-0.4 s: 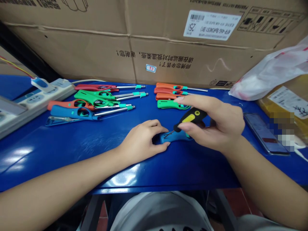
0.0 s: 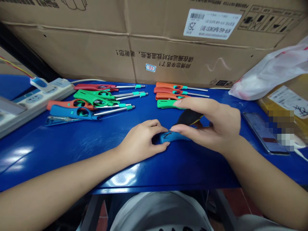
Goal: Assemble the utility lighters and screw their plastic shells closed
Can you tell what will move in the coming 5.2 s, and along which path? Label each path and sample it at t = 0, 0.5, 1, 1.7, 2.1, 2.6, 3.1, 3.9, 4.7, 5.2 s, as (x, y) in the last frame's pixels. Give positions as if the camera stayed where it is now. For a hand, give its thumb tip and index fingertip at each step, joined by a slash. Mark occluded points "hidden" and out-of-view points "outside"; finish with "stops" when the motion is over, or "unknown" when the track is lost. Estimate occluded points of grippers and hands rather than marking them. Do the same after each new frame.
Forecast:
black and yellow screwdriver: (188, 118) (185, 119) (186, 118) (191, 119) (190, 117) (183, 116) (182, 116) (181, 120) (182, 119) (182, 117)
right hand: (173, 125)/(169, 108) (182, 125)/(174, 99) (188, 124)/(177, 94) (177, 125)/(178, 111) (176, 123)/(177, 106) (185, 123)/(173, 96) (184, 123)/(172, 98) (183, 127)/(171, 104) (179, 129)/(168, 102) (181, 125)/(170, 91)

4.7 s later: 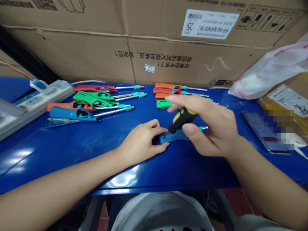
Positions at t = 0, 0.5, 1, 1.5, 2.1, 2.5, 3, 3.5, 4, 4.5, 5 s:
black and yellow screwdriver: (180, 120) (180, 117) (180, 121) (179, 123) (181, 122) (181, 123) (177, 121) (179, 121) (178, 120) (177, 130) (180, 122)
blue utility lighter: (177, 136) (177, 135) (176, 136) (174, 138) (174, 137) (173, 137) (174, 137) (171, 138) (173, 137) (168, 137) (171, 137)
right hand: (177, 129)/(165, 102) (179, 125)/(167, 92) (178, 131)/(165, 104) (174, 134)/(166, 109) (175, 132)/(167, 107) (171, 134)/(167, 111) (175, 131)/(166, 109) (172, 134)/(167, 111) (172, 129)/(167, 111) (166, 145)/(164, 124) (168, 133)/(168, 115)

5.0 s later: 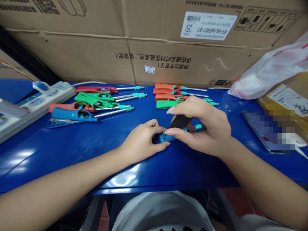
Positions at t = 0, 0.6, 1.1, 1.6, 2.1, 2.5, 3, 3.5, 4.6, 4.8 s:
black and yellow screwdriver: (179, 122) (174, 123) (196, 107) (184, 118) (181, 119) stops
blue utility lighter: (170, 137) (173, 137) (179, 136) (178, 137) (176, 122) (172, 124) (174, 128) (167, 111) (174, 90) (175, 87)
left hand: (167, 142)/(169, 134) (167, 143)/(168, 136) (162, 146)/(162, 133) (161, 139)/(164, 131) (161, 124)/(163, 121) (164, 129)/(157, 135) (166, 130)/(167, 134) (153, 115)/(152, 117) unknown
right hand: (167, 132)/(166, 115) (173, 132)/(161, 120) (197, 106)/(206, 101) (187, 122)/(182, 119) (189, 127)/(189, 128) (185, 129)/(186, 131) (182, 127)/(177, 126) (198, 105)/(195, 98) (193, 106)/(190, 108) (192, 108)/(189, 110)

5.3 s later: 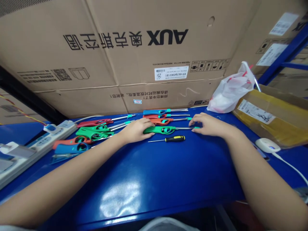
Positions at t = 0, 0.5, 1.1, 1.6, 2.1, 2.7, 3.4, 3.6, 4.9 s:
green lighter shell half: (159, 130) (152, 128) (153, 151) (151, 151) (158, 180) stops
green lighter shell half: (159, 132) (153, 131) (155, 164) (155, 164) (154, 164) (152, 158) (153, 143) stops
metal nozzle tube with wired igniter: (183, 128) (179, 127) (177, 158) (177, 158) (178, 159) (170, 151) (176, 160) (176, 158) (174, 153)
teal lighter trigger: hidden hidden (164, 161) (164, 161) (165, 163) (161, 155) (168, 167) (168, 166) (169, 157)
left hand: (154, 133)/(155, 129) (147, 134)/(149, 127) (148, 155)/(151, 154) (146, 148)/(148, 149) (151, 176)/(157, 179) (148, 158)/(151, 156) (151, 170)/(154, 166) (151, 167)/(153, 164) (148, 165)/(150, 156)
right hand: (194, 129)/(191, 128) (188, 129)/(188, 129) (174, 157)/(173, 150) (169, 150)/(172, 153) (170, 162)/(169, 160) (164, 153)/(166, 155) (173, 163)/(175, 163) (175, 159)/(176, 162) (172, 149)/(169, 150)

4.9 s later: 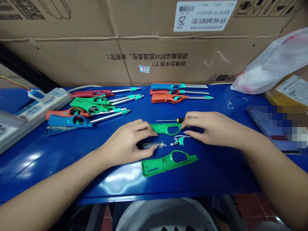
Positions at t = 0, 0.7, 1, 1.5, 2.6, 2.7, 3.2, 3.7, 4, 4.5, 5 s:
green lighter shell half: (167, 163) (167, 163) (167, 161) (166, 157) (164, 145) (164, 145) (164, 144) (162, 143) (162, 142) (163, 142) (165, 143)
clear lighter gas tank: (152, 145) (153, 139) (158, 132) stops
metal nozzle tube with wired igniter: (187, 136) (190, 133) (187, 134) (182, 140) (190, 134) (189, 137) (191, 143) (190, 142) (188, 141) (189, 145) (191, 148)
teal lighter trigger: (180, 140) (177, 134) (175, 133) (173, 139) (184, 127) stops
left hand: (156, 146)/(159, 137) (158, 144)/(159, 137) (161, 173)/(156, 155) (157, 153)/(154, 150) (154, 142)/(157, 143) (153, 142)/(156, 143) (155, 143)/(159, 142) (157, 152)/(162, 142) (158, 149)/(163, 143) (159, 145)/(166, 141) (161, 146)/(171, 143)
right hand: (186, 131)/(181, 131) (189, 136)/(190, 138) (186, 136)/(186, 136) (181, 141)/(183, 141) (198, 138)/(198, 139) (196, 141)/(196, 140) (197, 144)/(201, 147) (199, 143)/(203, 146) (197, 144)/(198, 146) (197, 147)/(199, 150) (200, 149)/(203, 153)

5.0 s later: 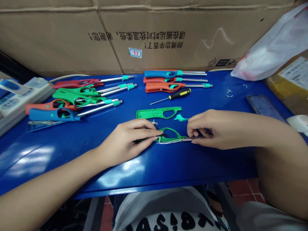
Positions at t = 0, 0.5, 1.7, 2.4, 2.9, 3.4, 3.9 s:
green lighter shell half: (160, 135) (159, 131) (157, 137) (155, 139) stops
metal nozzle tube with wired igniter: (188, 139) (188, 132) (188, 137) (183, 138) stops
teal lighter trigger: (180, 118) (180, 118) (177, 122) (165, 135) stops
right hand: (196, 140)/(199, 144) (195, 134)/(198, 137) (182, 125)/(184, 126) (174, 136)/(178, 140) stops

